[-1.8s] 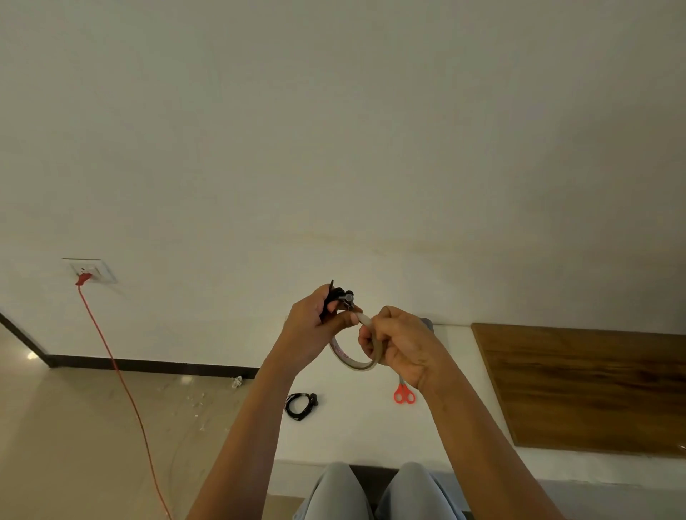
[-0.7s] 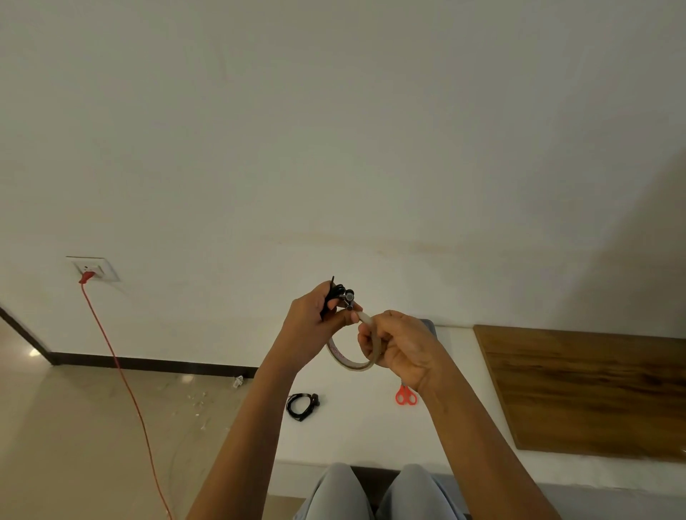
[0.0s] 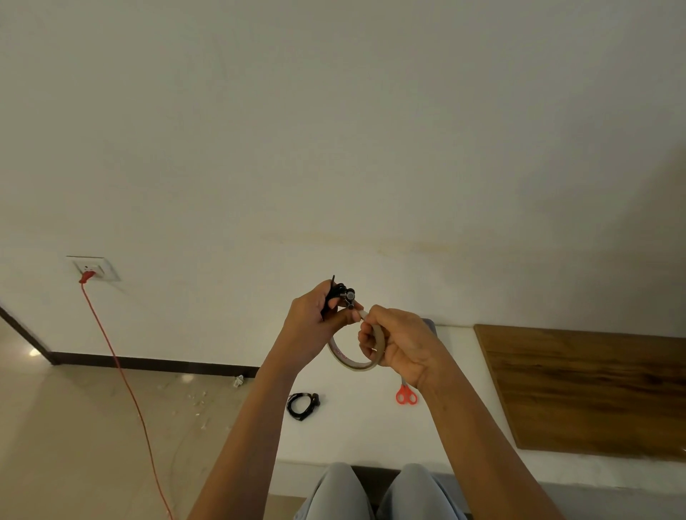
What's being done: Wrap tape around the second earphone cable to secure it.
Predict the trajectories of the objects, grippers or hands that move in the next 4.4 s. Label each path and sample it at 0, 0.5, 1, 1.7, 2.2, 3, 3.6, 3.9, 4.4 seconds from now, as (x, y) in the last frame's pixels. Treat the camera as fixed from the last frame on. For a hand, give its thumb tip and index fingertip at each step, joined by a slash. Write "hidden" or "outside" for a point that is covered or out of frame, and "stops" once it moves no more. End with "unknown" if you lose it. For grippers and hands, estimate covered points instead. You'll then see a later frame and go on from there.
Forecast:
coiled black earphones: (337, 299) (321, 298) (331, 299) (324, 301) (324, 290) (329, 279) (347, 283) (336, 297) (338, 314)
roll of clear tape: (356, 340) (358, 327) (359, 335) (357, 336) (358, 321) (367, 310) (373, 303) (377, 312) (366, 300)
left hand: (359, 311)/(348, 305) (354, 307)/(330, 312) (364, 321)/(340, 314) (350, 309)/(324, 316) (344, 289)/(326, 300) (353, 276)/(335, 292) (373, 297)/(350, 300) (360, 311)/(343, 314) (371, 317)/(356, 321)
right hand: (365, 323)/(364, 324) (376, 313)/(389, 318) (367, 318)/(359, 331) (371, 323)/(347, 322) (374, 307)/(347, 300) (386, 299)/(357, 294) (370, 308)/(363, 314) (378, 310)/(364, 312) (374, 310)/(356, 306)

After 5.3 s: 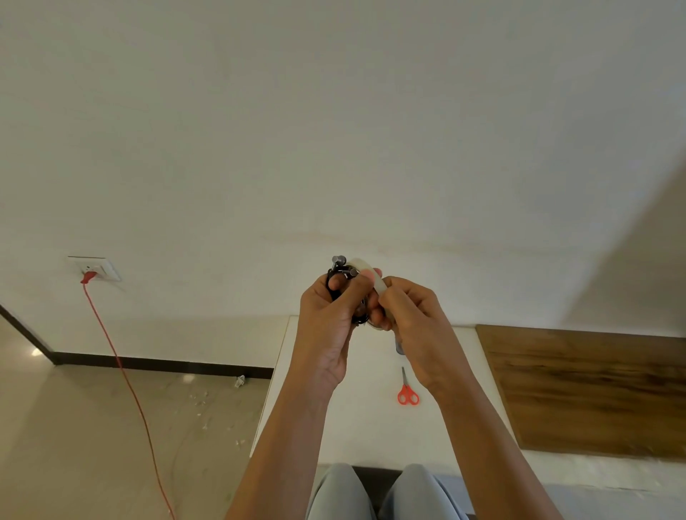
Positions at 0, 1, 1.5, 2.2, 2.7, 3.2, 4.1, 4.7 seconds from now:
roll of clear tape: (368, 291) (369, 288) (370, 290) (371, 290) (371, 290) (370, 286) (354, 284) (345, 294)
left hand: (372, 277)/(371, 289) (373, 269)/(370, 276) (373, 269)/(373, 276) (374, 266)/(370, 277) (376, 268)/(371, 272) (376, 264)/(374, 267) (358, 257)/(354, 272) (361, 267)/(344, 285)
right hand: (380, 286)/(371, 311) (383, 291)/(368, 308) (382, 294)/(369, 310) (384, 293)/(371, 306) (378, 293)/(374, 308) (384, 298)/(372, 306) (378, 289)/(377, 271) (382, 287)/(384, 297)

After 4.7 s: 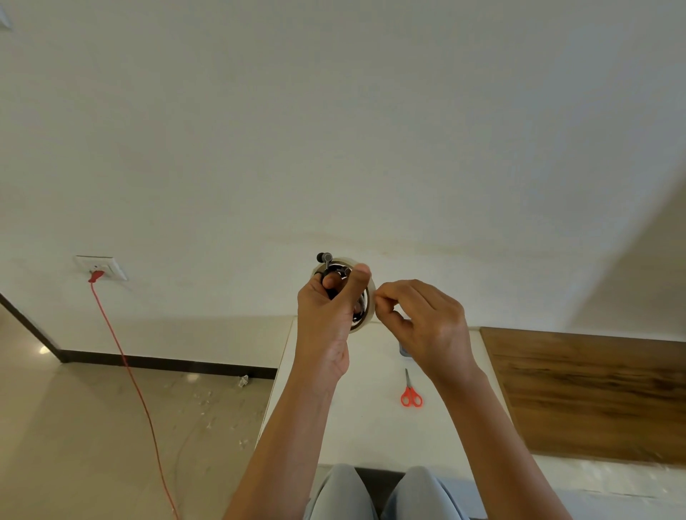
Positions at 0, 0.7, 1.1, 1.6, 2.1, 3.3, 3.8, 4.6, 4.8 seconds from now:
left hand: (365, 268)/(347, 286) (368, 266)/(363, 277) (367, 266)/(364, 273) (364, 261)/(360, 278) (362, 262)/(364, 277) (363, 268)/(350, 291) (363, 269)/(347, 291) (360, 271)/(352, 287) (360, 271)/(353, 290)
right hand: (386, 288)/(388, 298) (381, 298)/(382, 279) (376, 298)/(376, 293) (381, 296)/(377, 292) (382, 295)/(376, 295) (387, 297)/(390, 294) (383, 289)/(388, 306) (380, 299)/(376, 290) (381, 297)/(382, 297)

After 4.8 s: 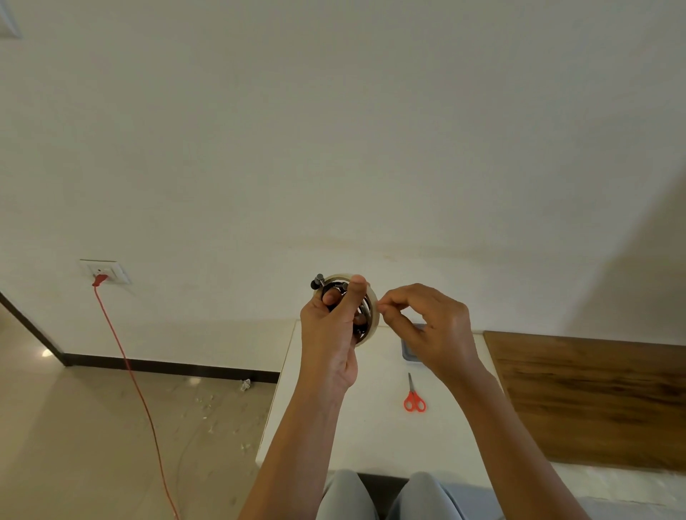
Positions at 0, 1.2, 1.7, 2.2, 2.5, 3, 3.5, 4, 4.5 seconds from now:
coiled black earphones: (339, 298) (353, 319) (354, 349) (355, 353) (354, 356) (360, 359) (381, 365) (383, 354) (386, 350)
roll of clear tape: (349, 309) (366, 314) (393, 353) (379, 358) (374, 361) (386, 382) (396, 385) (390, 389) (383, 388)
left hand: (364, 276)/(356, 295) (372, 321)/(354, 329) (387, 358)/(355, 365) (381, 362)/(350, 366) (380, 366)/(352, 368) (363, 342)/(375, 354) (391, 354)/(401, 365) (400, 361)/(405, 370) (395, 352)/(388, 356)
right hand: (385, 302)/(386, 302) (396, 314)/(394, 319) (415, 301)/(408, 305) (405, 315)/(402, 323) (393, 328)/(395, 332) (388, 359)/(389, 356) (396, 343)/(393, 344) (392, 334)/(390, 338) (395, 330)/(393, 333)

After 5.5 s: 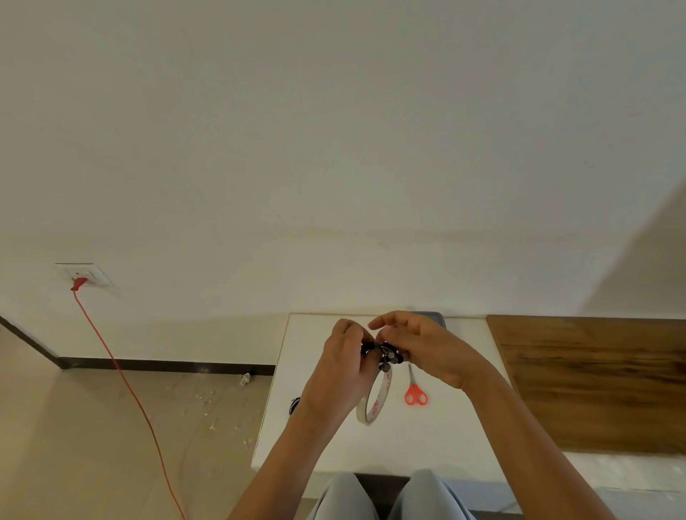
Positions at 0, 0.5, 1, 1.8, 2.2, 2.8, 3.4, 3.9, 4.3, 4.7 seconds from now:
coiled black earphones: (381, 353) (372, 352) (371, 365) (346, 359) (347, 358) (344, 354) (343, 355) (351, 351) (349, 354) (350, 356)
roll of clear tape: (374, 395) (375, 395) (385, 402) (361, 377) (363, 362) (360, 355) (364, 354) (370, 352) (363, 361) (362, 367)
red-handled scissors: (415, 390) (415, 390) (415, 390) (413, 388) (411, 386) (408, 413) (405, 387) (362, 370) (371, 360) (375, 360)
left hand: (374, 344)/(366, 342) (376, 350)/(369, 361) (376, 350)/(381, 366) (345, 354)/(347, 369) (347, 351)/(347, 355) (341, 345)/(344, 347) (338, 345)/(343, 345) (348, 341)/(354, 343) (347, 343)/(354, 346) (352, 344)/(357, 349)
right hand: (377, 336)/(368, 330) (383, 366)/(372, 337) (390, 350)/(376, 344) (419, 402)/(420, 392) (406, 395)/(414, 393) (410, 412)/(419, 410) (404, 399)/(400, 395) (362, 371)/(350, 386) (375, 359)/(365, 378) (379, 359)/(369, 379)

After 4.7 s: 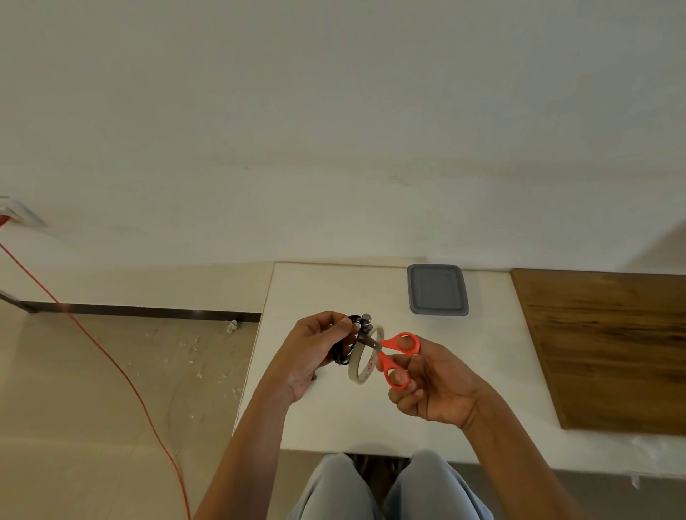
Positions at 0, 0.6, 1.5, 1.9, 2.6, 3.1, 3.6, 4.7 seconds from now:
coiled black earphones: (349, 339) (352, 340) (366, 337) (361, 332) (356, 309) (361, 314) (366, 328) (366, 317)
roll of clear tape: (366, 355) (373, 356) (389, 393) stops
red-handled scissors: (386, 351) (388, 353) (424, 377) (415, 372) (427, 395) stops
left hand: (352, 322)/(359, 330) (353, 322)/(362, 328) (360, 326)/(367, 329) (355, 321)/(362, 325) (350, 306)/(357, 305) (364, 320)/(366, 306) (370, 328)/(372, 311) (366, 317)/(376, 311)
right hand: (391, 348)/(375, 372) (397, 354)/(380, 369) (420, 378)/(432, 379) (420, 358)/(417, 361) (362, 307)/(360, 302) (358, 314)/(358, 316) (367, 317)/(363, 322) (365, 306)/(364, 316)

